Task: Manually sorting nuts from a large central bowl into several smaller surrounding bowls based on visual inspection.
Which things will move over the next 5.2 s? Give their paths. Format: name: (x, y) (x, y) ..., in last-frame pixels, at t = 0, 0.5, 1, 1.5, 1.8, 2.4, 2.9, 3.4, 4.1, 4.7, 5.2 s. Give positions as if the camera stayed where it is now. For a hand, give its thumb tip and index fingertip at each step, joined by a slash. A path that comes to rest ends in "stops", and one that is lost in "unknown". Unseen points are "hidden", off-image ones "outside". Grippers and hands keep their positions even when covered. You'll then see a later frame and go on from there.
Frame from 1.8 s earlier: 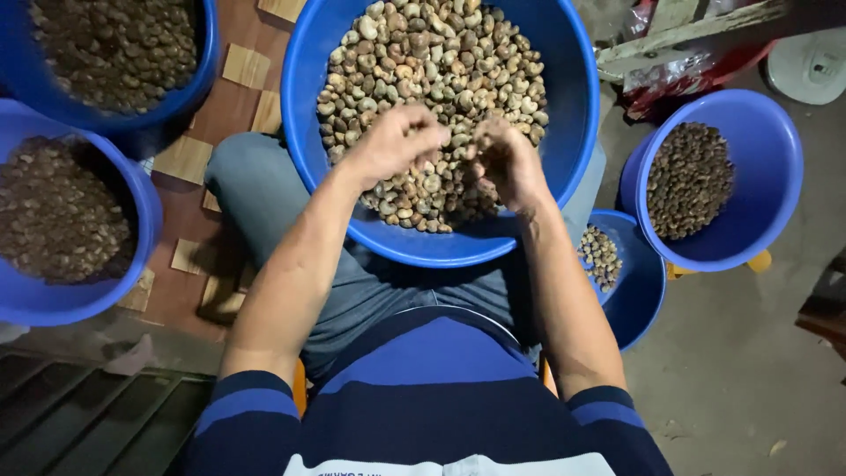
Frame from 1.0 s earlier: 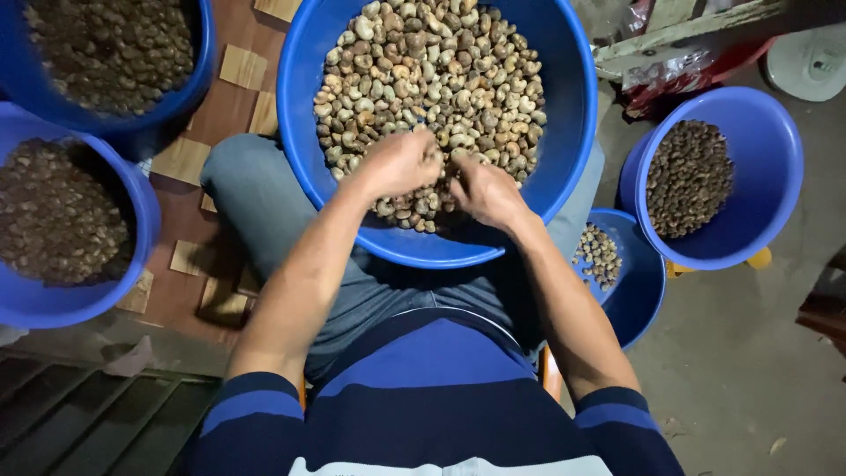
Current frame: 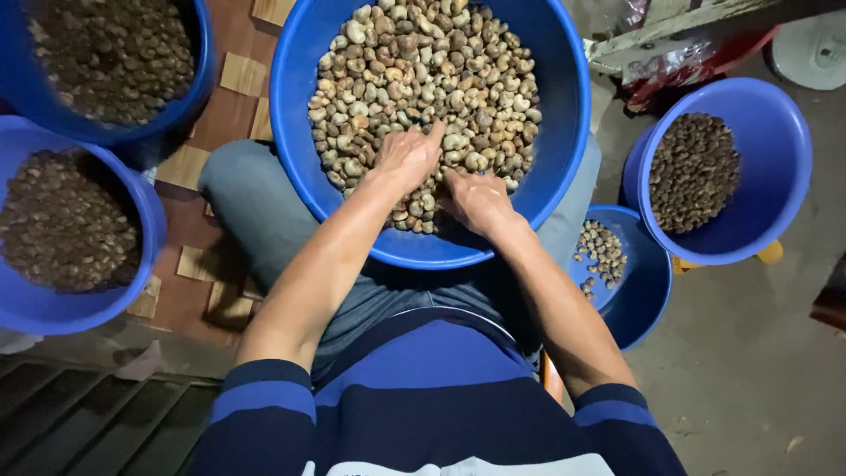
handful of cashew nuts: hidden (440, 193) (499, 185) (614, 265) (596, 294) hidden hidden hidden hidden hidden hidden
handful of cashew nuts: hidden hidden hidden hidden hidden hidden hidden hidden (477, 165) (492, 154) (505, 145)
left hand: (435, 160)/(432, 148) (442, 130)/(441, 124) (472, 138)/(478, 133) (449, 182)/(462, 174) (424, 163)/(431, 159) (405, 170)/(402, 161) (408, 163)/(407, 153) (415, 167)/(412, 147) (425, 155)/(446, 129) (430, 169)/(433, 156) (439, 130)/(451, 121)
right hand: (450, 207)/(456, 186) (443, 155)/(432, 169) (528, 146)/(492, 160) (644, 253)/(620, 248) (615, 279)/(608, 288) (485, 178)/(484, 151) (457, 161)/(461, 158) (430, 183)/(438, 173) (475, 147)/(460, 142) (450, 149)/(465, 140) (505, 125)/(498, 117)

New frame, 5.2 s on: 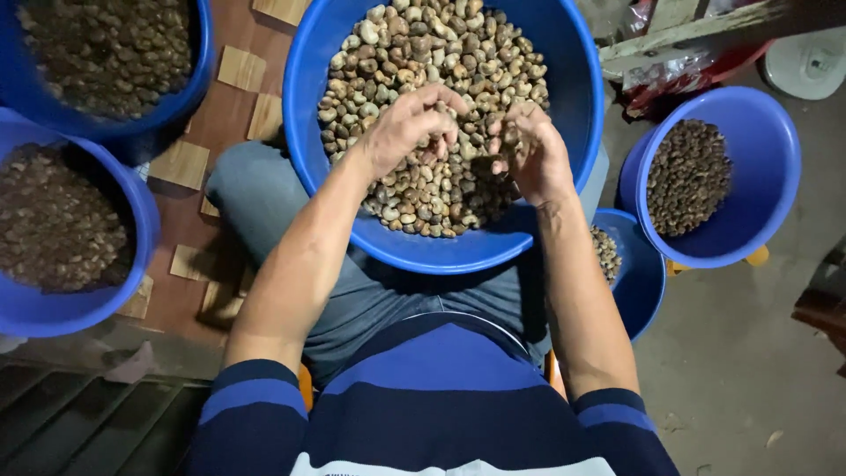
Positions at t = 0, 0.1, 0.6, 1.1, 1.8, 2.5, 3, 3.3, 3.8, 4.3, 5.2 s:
handful of cashew nuts: (516, 143) (513, 149) (516, 151) (519, 153) hidden hidden hidden (442, 169) (438, 164) (644, 252) hidden
left hand: (450, 125)/(463, 117) (456, 119)/(453, 129) (436, 173)/(434, 162) (446, 161)/(443, 158) (431, 139)/(430, 138) (426, 144)/(421, 138) (434, 95)/(439, 103) (422, 97)/(431, 97) (430, 116)/(449, 120) (482, 145)/(481, 128) (420, 144)/(420, 139)
right hand: (517, 123)/(509, 114) (510, 112)/(506, 121) (457, 181)/(465, 166) (527, 120)/(511, 130) (445, 163)/(453, 156) (444, 161)/(452, 154) (440, 157)/(436, 145) (440, 139)/(429, 153) (450, 110)/(439, 133) (670, 225)/(643, 220) (630, 234)/(642, 228)

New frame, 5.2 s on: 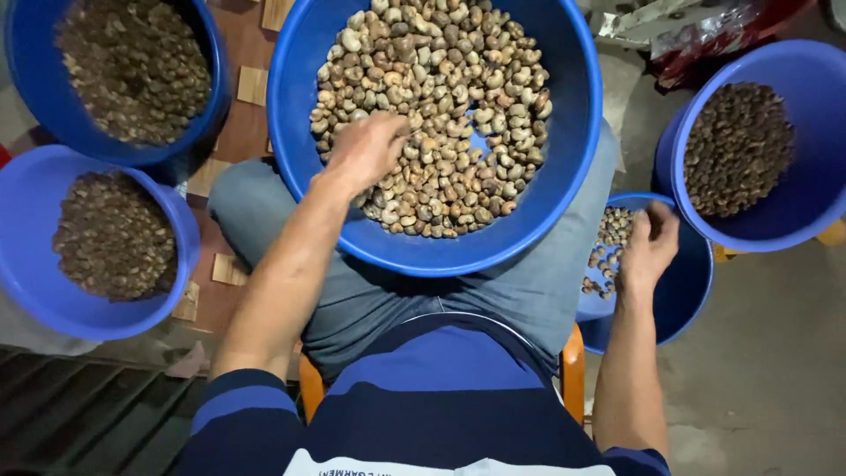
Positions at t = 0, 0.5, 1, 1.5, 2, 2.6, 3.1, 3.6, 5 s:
left hand: (404, 143)/(405, 138) (410, 132)/(407, 128) (408, 129)/(407, 128) (406, 112)/(408, 117) (398, 121)/(394, 118) (400, 102)/(404, 108) (403, 126)/(408, 131) (404, 157)/(402, 147) (396, 174)/(402, 159)
right hand: (639, 215)/(654, 207) (454, 161)/(455, 139) (447, 158)/(446, 146) (439, 149)/(437, 129) (439, 129)/(433, 123) (443, 121)/(441, 130) (432, 194)/(438, 168) (436, 136)/(440, 127) (440, 118)/(432, 121)

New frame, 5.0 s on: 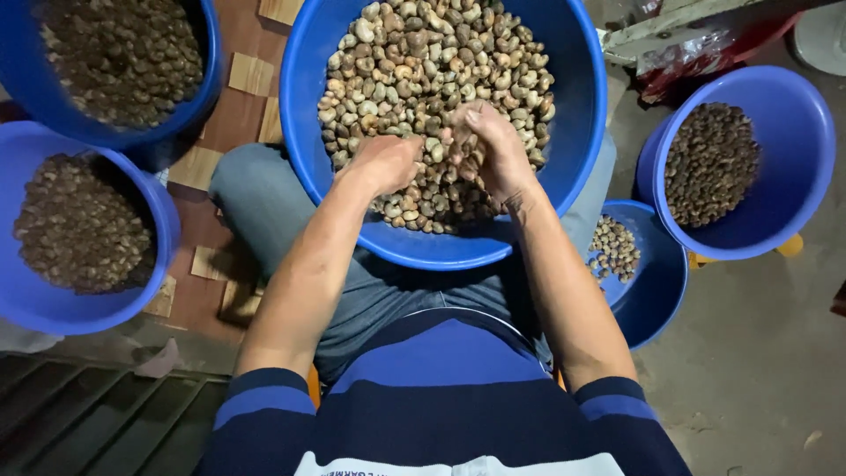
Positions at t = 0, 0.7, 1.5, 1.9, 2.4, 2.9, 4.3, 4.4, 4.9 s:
handful of cashew nuts: (469, 148) (482, 143) (497, 137) (454, 156) (456, 162) (655, 202) hidden hidden hidden
left hand: (406, 170)/(411, 156) (418, 103)/(428, 112) (428, 164)/(439, 147) (455, 128)/(456, 114) (469, 137)/(470, 114) (427, 142)/(444, 108) (428, 138)/(427, 136) (431, 121)/(429, 119) (401, 79)/(417, 75)
right hand: (466, 116)/(456, 119) (438, 170)/(453, 158) (506, 89)/(492, 113) (480, 110)/(445, 134) (475, 109)/(462, 129) (699, 177)/(665, 171) (463, 141)/(470, 128) (458, 145)/(469, 129) (479, 111)/(472, 112)

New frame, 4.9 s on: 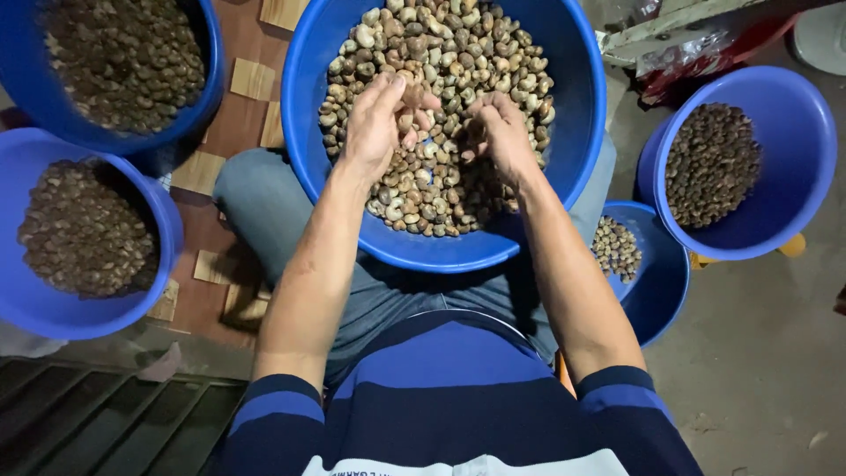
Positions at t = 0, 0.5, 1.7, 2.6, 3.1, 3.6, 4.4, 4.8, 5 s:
left hand: (399, 81)/(415, 77) (415, 104)/(422, 90) (419, 140)/(420, 133) (440, 133)/(441, 126) (434, 94)/(435, 118) (431, 137)/(434, 125) (438, 96)/(455, 88) (440, 119)/(438, 124) (438, 140)/(436, 142)
right hand: (477, 112)/(471, 114) (449, 133)/(464, 128) (444, 129)/(449, 125) (512, 69)/(491, 82) (455, 136)/(464, 129) (453, 127)/(459, 133) (465, 126)/(459, 120) (471, 142)/(477, 138) (476, 132)/(477, 129)

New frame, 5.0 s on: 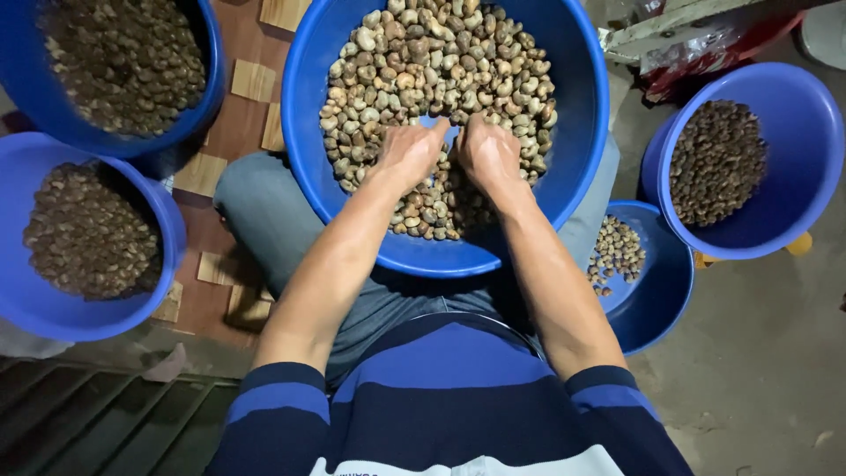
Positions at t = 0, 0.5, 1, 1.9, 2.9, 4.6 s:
handful of cashew nuts: hidden (505, 124) (501, 143) (442, 170) (615, 276) hidden
left hand: (437, 142)/(435, 144) (438, 152)/(435, 145) (435, 161)/(434, 149) (466, 164)/(463, 158) (477, 175)/(480, 181) (434, 123)/(445, 131)
right hand: (476, 132)/(477, 130) (512, 89)/(500, 98) (519, 111)/(503, 111) (459, 145)/(434, 154) (641, 266)/(628, 265) (469, 143)/(471, 134)

